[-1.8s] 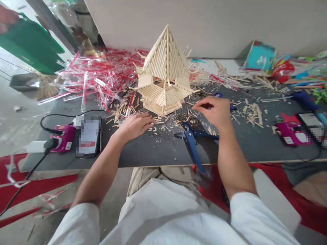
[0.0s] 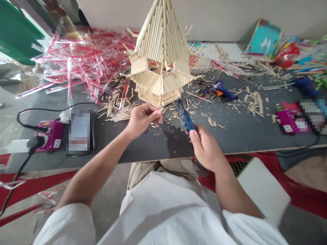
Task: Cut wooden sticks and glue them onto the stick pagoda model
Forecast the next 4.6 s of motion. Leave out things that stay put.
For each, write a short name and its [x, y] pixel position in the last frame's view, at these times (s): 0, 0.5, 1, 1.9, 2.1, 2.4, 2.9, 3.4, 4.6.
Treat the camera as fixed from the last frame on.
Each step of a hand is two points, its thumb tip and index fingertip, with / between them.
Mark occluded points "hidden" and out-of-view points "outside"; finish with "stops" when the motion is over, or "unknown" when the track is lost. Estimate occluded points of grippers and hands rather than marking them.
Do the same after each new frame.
blue cutting pliers: [188, 121] [171, 123] [169, 123] [166, 122] [165, 121] [166, 121] [167, 122] stops
left hand: [164, 112]/[159, 116] [164, 110]/[158, 115] [163, 110]/[155, 114] [157, 112]/[153, 120] [156, 114]/[152, 121] [158, 113]/[154, 121] [158, 112]/[154, 120] [158, 112]/[155, 119] [158, 110]/[163, 114]
right hand: [191, 132]/[186, 127] [176, 134]/[170, 128] [173, 134]/[169, 126] [171, 132]/[167, 131] [170, 132]/[167, 130] [172, 132]/[167, 130] [172, 132]/[166, 126] [171, 130]/[169, 138] [171, 134]/[165, 133]

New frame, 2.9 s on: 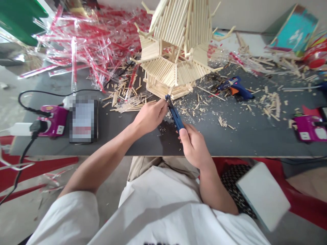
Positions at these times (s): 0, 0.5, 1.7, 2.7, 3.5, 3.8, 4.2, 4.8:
blue cutting pliers: [176, 117] [176, 117] [176, 120] [175, 119] [175, 118] [175, 117] [186, 116] [188, 119]
left hand: [168, 106]/[162, 114] [167, 105]/[163, 113] [170, 103]/[173, 108] [169, 105]/[173, 109] [170, 104]/[166, 111] [169, 105]/[165, 112] [170, 106]/[165, 115] [169, 106]/[169, 116]
right hand: [181, 129]/[174, 122] [180, 126]/[176, 134] [180, 131]/[172, 128] [177, 130]/[173, 133] [178, 129]/[174, 131] [178, 129]/[175, 132] [187, 127]/[182, 132] [191, 134]/[188, 123]

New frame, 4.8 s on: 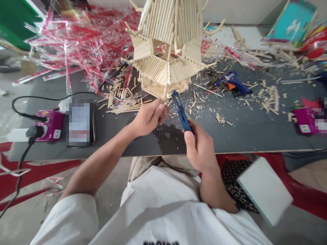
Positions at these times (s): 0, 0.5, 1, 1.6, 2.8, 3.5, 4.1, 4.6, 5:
blue cutting pliers: [183, 117] [201, 114] [216, 114] stops
left hand: [162, 106]/[164, 115] [164, 110]/[165, 119] [167, 111]/[165, 121] [167, 111]/[164, 116] [169, 112]/[165, 119] [167, 113]/[163, 118] stops
right hand: [186, 132]/[184, 121] [199, 121]/[215, 108] [172, 110]/[168, 110] [170, 108]/[169, 107] [171, 109]/[171, 108] [170, 111]/[173, 112] [171, 110]/[173, 112] [172, 109]/[172, 112] [175, 109]/[175, 111]

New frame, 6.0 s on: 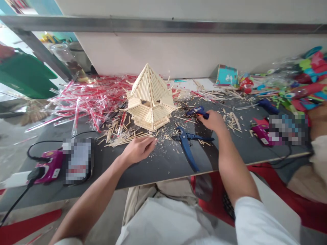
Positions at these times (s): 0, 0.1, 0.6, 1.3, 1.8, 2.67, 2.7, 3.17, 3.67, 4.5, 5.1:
blue hot glue gun: [199, 112] [201, 110] [214, 59] [198, 97] [177, 127] [181, 132] [181, 132] [178, 131] [177, 129] stops
long translucent glue stick: hidden hidden hidden hidden hidden hidden hidden hidden hidden [227, 81] [214, 73]
left hand: [153, 143]/[153, 146] [149, 140]/[149, 144] [146, 112]/[143, 119] [158, 110]/[142, 114] [174, 124]/[169, 120] [177, 131]/[171, 129] [177, 131]/[171, 129] [175, 131]/[169, 128] [174, 128]/[168, 125] [173, 127]/[166, 123] [172, 127]/[167, 121]
right hand: [199, 118]/[204, 116] [201, 115]/[207, 112] [206, 71]/[214, 67] [200, 107]/[201, 96] [187, 134]/[189, 131] unknown

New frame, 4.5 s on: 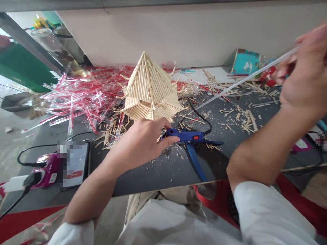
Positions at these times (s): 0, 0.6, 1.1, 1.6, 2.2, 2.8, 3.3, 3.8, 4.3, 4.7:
blue hot glue gun: [180, 136] [179, 136] [182, 136] [185, 137] [183, 141] [183, 141] [184, 141] [183, 139] [183, 132] [182, 124]
long translucent glue stick: [255, 74] [234, 61] [239, 65] [249, 75] [241, 73] [239, 79] [236, 73] [235, 76] [227, 75] [243, 69]
left hand: [176, 137]/[168, 130] [175, 137]/[169, 128] [181, 137]/[174, 128] [184, 139]/[176, 130] [179, 140]/[172, 133] [178, 141]/[172, 136] [179, 139]/[170, 135] [180, 139]/[172, 130] [180, 135]/[172, 127] [179, 126]/[170, 122]
right hand: [317, 30]/[283, 43] [210, 92]/[213, 92] unknown

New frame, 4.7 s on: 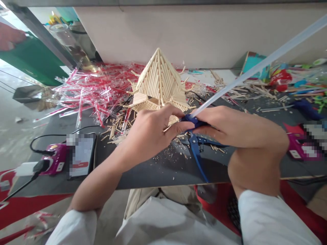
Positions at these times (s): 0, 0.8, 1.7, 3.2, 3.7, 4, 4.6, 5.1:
blue hot glue gun: [191, 121] [249, 59] [255, 45] [223, 51] [222, 52] [223, 50] [217, 87] [212, 103]
long translucent glue stick: [261, 67] outside outside [301, 16] [303, 15] [309, 10] hidden hidden
small wooden stick piece: hidden hidden [169, 97] [142, 97] [140, 97] [140, 98] [147, 103] [152, 103]
left hand: [189, 121]/[179, 118] [158, 103]/[164, 94] [158, 105]/[161, 105] [139, 97]/[140, 94] [138, 98]/[135, 94] [139, 99]/[135, 96] [145, 107]/[145, 103] [147, 104]/[151, 102]
right hand: [190, 129]/[192, 132] [241, 86]/[235, 85] [234, 69]/[242, 59] [219, 67]/[220, 54] [218, 67]/[219, 55] [217, 66]/[220, 55] [212, 97]/[220, 94] [216, 90]/[217, 86]

